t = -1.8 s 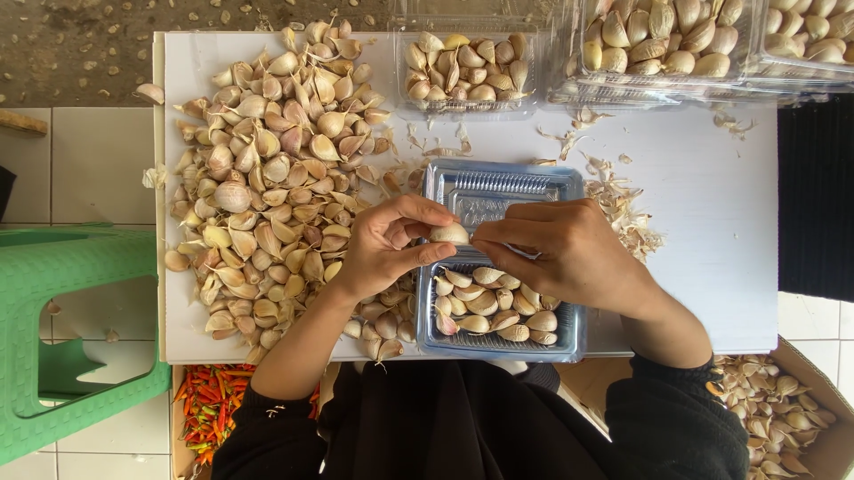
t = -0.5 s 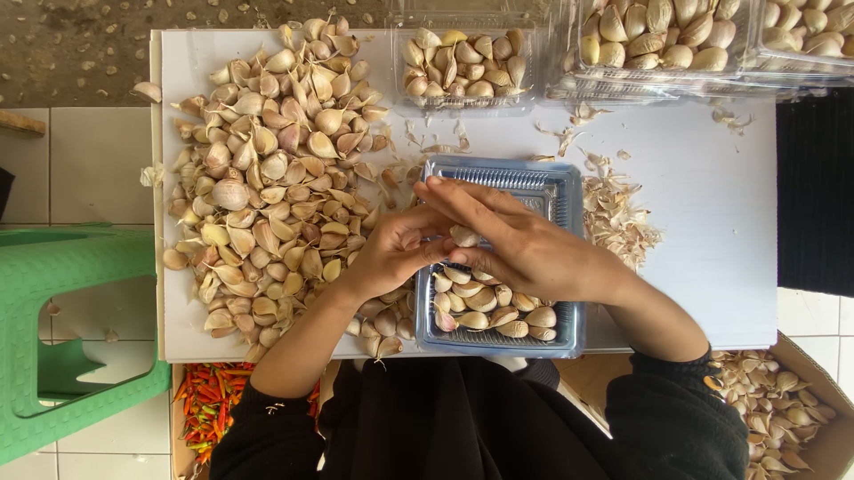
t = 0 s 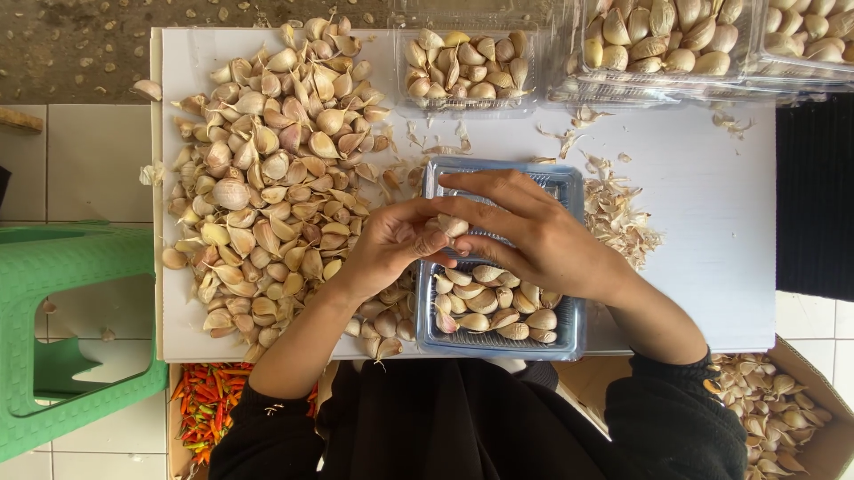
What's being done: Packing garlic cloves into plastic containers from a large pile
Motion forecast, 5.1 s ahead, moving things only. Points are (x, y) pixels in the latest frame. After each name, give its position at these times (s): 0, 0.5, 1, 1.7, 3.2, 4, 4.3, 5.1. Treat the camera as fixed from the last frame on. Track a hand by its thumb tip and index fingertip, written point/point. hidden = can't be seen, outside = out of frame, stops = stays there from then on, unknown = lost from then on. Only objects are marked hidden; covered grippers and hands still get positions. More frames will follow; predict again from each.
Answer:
pale pointed garlic clove: hidden (431, 231) (428, 234) (431, 231) (462, 232) (462, 234) (480, 267) (461, 317)
left hand: (440, 240)/(455, 211) (450, 244)/(453, 208) (458, 243)/(447, 211) (456, 243)/(454, 215) (456, 249)/(463, 217) (458, 246)/(463, 218) (471, 282)/(471, 239) (476, 329)/(461, 306)
right hand: (458, 251)/(434, 201) (470, 236)/(446, 216) (463, 221)/(464, 226) (470, 224)/(467, 219) (510, 321)/(485, 310) (473, 319)/(480, 323) (480, 287)/(473, 249) (501, 325)/(499, 334)

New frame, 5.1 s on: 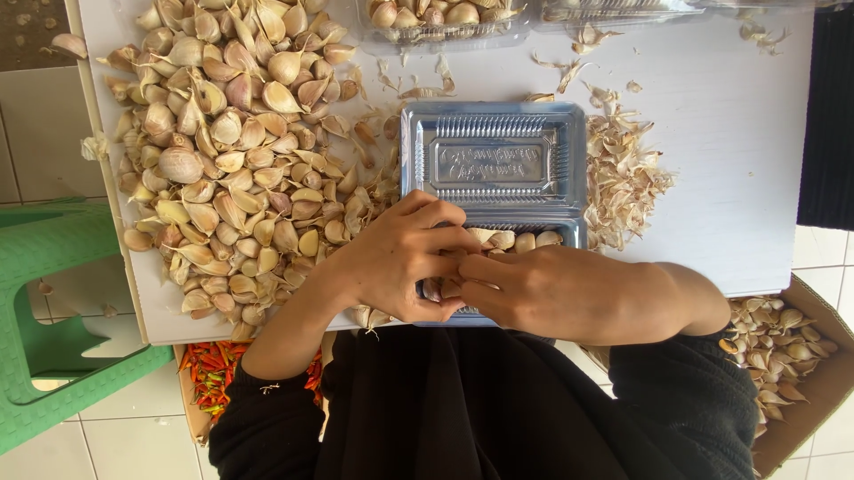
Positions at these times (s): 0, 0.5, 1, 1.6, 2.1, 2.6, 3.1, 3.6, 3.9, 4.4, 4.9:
left hand: (466, 301)/(449, 277) (446, 303)/(448, 293) (449, 308)/(450, 293) (454, 264)/(457, 253) (450, 253)/(440, 245) (431, 301)/(453, 245) (444, 271)/(444, 247) (334, 127)/(344, 108) (375, 166)/(366, 133) (362, 164)/(357, 129) (355, 154)/(347, 127)
right hand: (492, 299)/(490, 308) (497, 296)/(482, 313) (511, 275)/(489, 299) (539, 237)/(501, 229) (488, 232)/(475, 238) (552, 236)/(547, 242) (514, 266)/(527, 247) (461, 267)/(472, 249) (409, 204)/(412, 190) (371, 135)/(376, 126) (361, 136)/(348, 128)

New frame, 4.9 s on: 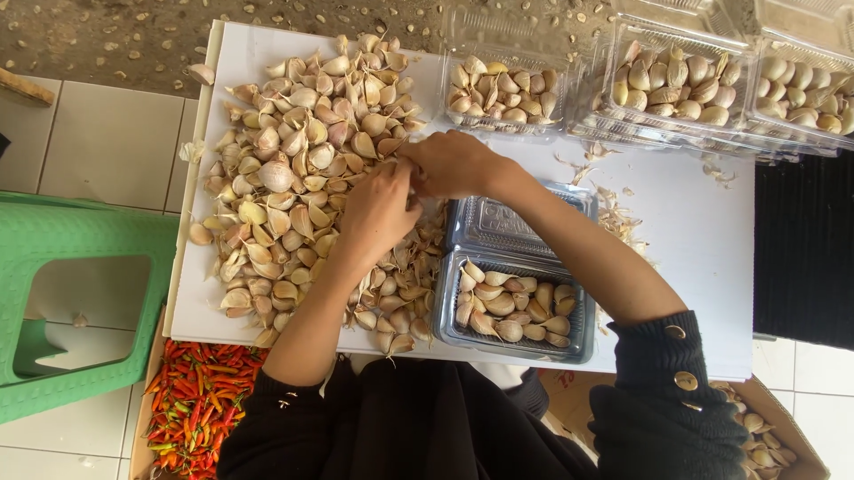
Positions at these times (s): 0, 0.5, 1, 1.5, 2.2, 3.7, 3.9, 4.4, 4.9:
slender ivory garlic clove: hidden (454, 186) (473, 208) (476, 211) (471, 213) (477, 223) (472, 222) stops
small tan garlic clove: hidden hidden hidden hidden hidden (510, 230) (499, 232) stops
left hand: (410, 200)/(409, 178) (449, 212)/(451, 191) (462, 223)/(467, 201) (465, 223)/(468, 209) (470, 232)/(470, 210) (478, 242)/(492, 209) (475, 239)/(486, 209) (477, 243)/(486, 222) (476, 244)/(487, 224)
right hand: (423, 185)/(412, 178) (475, 198)/(469, 193) (486, 215)/(474, 191) (488, 212)/(478, 194) (495, 217)/(489, 201) (506, 244)/(502, 208) (494, 240)/(493, 225) (516, 232)/(503, 225) (514, 241)/(507, 219)

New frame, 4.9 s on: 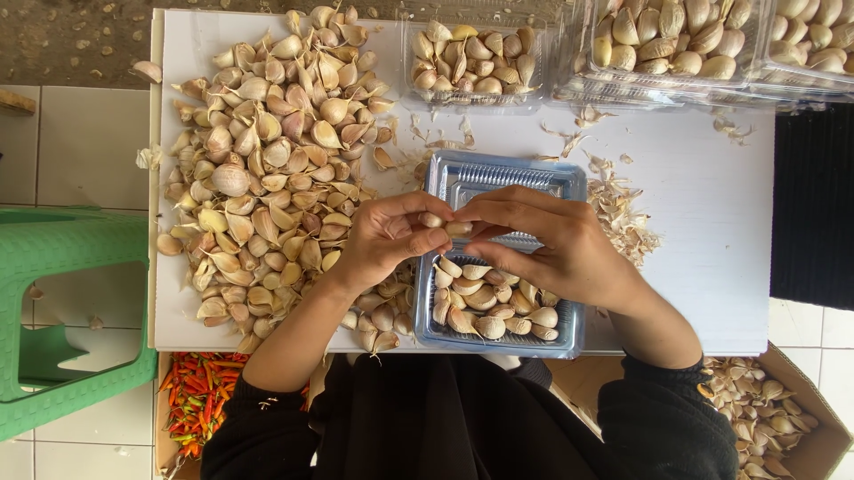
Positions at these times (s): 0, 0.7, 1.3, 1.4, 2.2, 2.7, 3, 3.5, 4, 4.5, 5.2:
slender ivory garlic clove: (431, 220) (427, 218) (426, 221) (427, 222) (427, 220) (412, 201) (414, 211) (421, 219) (423, 216) (415, 204) (427, 204)
small tan garlic clove: (458, 228) (453, 230) (453, 232) (453, 232) (452, 231) (438, 211) (442, 222) (447, 232) (450, 233) (441, 218) (467, 211)
left hand: (442, 239)/(452, 216) (446, 237)/(451, 213) (446, 240)/(451, 218) (445, 241)/(451, 219) (447, 239)/(451, 218) (426, 212)/(435, 197) (429, 223)/(438, 206) (441, 235)/(448, 217) (442, 231)/(450, 215) (428, 213)/(437, 200) (440, 217)/(453, 184)
right hand: (471, 241)/(460, 217) (466, 228)/(457, 218) (465, 232)/(459, 224) (463, 231)/(459, 223) (472, 226)/(464, 232) (449, 261)/(446, 265) (463, 255)/(451, 248) (466, 224)/(463, 229) (477, 232)/(471, 240) (452, 289)/(450, 285) (474, 216)/(465, 203)

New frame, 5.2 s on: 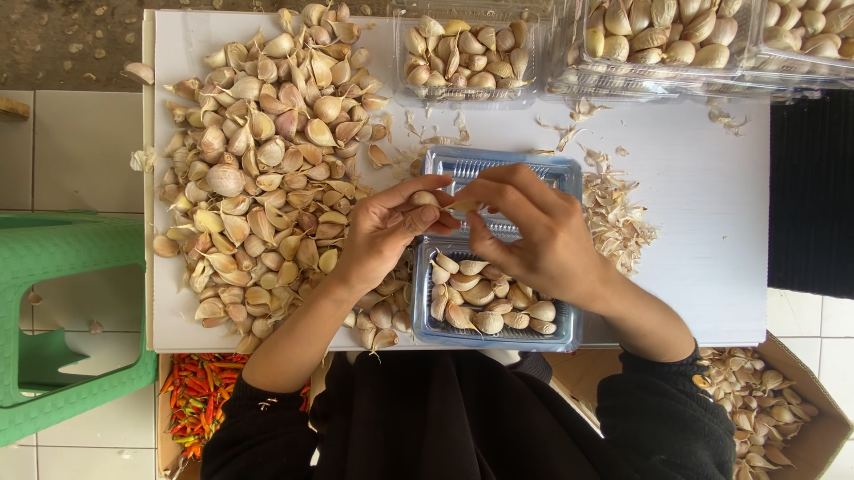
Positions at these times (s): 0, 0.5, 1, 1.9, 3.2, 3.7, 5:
slender ivory garlic clove: (424, 200) (438, 206) (445, 215) (436, 217) (472, 245) (484, 269) hidden
left hand: (437, 212)/(449, 179) (427, 211)/(456, 180) (432, 221)/(430, 209) (443, 234)/(438, 213) (459, 261)/(466, 244) (479, 279)/(485, 266) (481, 283)/(477, 282)
right hand: (471, 210)/(462, 198) (496, 203)/(484, 199) (469, 219)/(453, 211) (456, 212)/(444, 215) (550, 269)/(506, 244) (521, 281)/(522, 286) (494, 271)/(511, 276)

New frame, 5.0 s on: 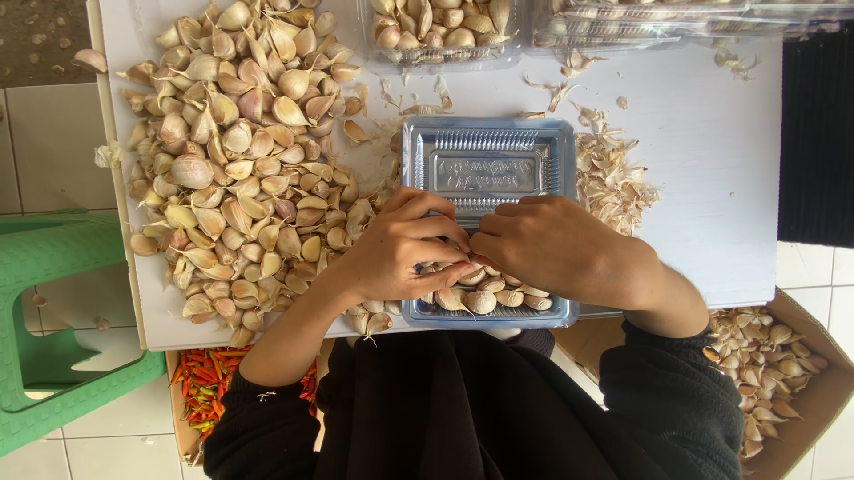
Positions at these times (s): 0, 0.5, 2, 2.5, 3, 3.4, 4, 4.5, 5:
yellowish garlic clove: hidden hidden hidden (325, 118) (392, 179) (421, 192) (421, 199) (429, 199) (421, 194)
pinkish white garlic clove: hidden hidden hidden (349, 94) (444, 182) (453, 186) (456, 192) (468, 196) (457, 200)
left hand: (469, 265)/(466, 264) (463, 258)/(458, 264) (346, 167)/(337, 142) (345, 125)/(321, 105) (401, 182)/(389, 189) (418, 206)/(424, 213) (425, 212)/(418, 186) (422, 211)/(418, 196) (416, 200)/(421, 187)
right hand: (483, 251)/(502, 254) (480, 265)/(496, 258) (360, 126)/(342, 112) (327, 100)/(317, 91) (416, 197)/(399, 174) (429, 212)/(418, 186) (426, 205)/(417, 177) (434, 205)/(421, 185) (430, 209)/(424, 178)

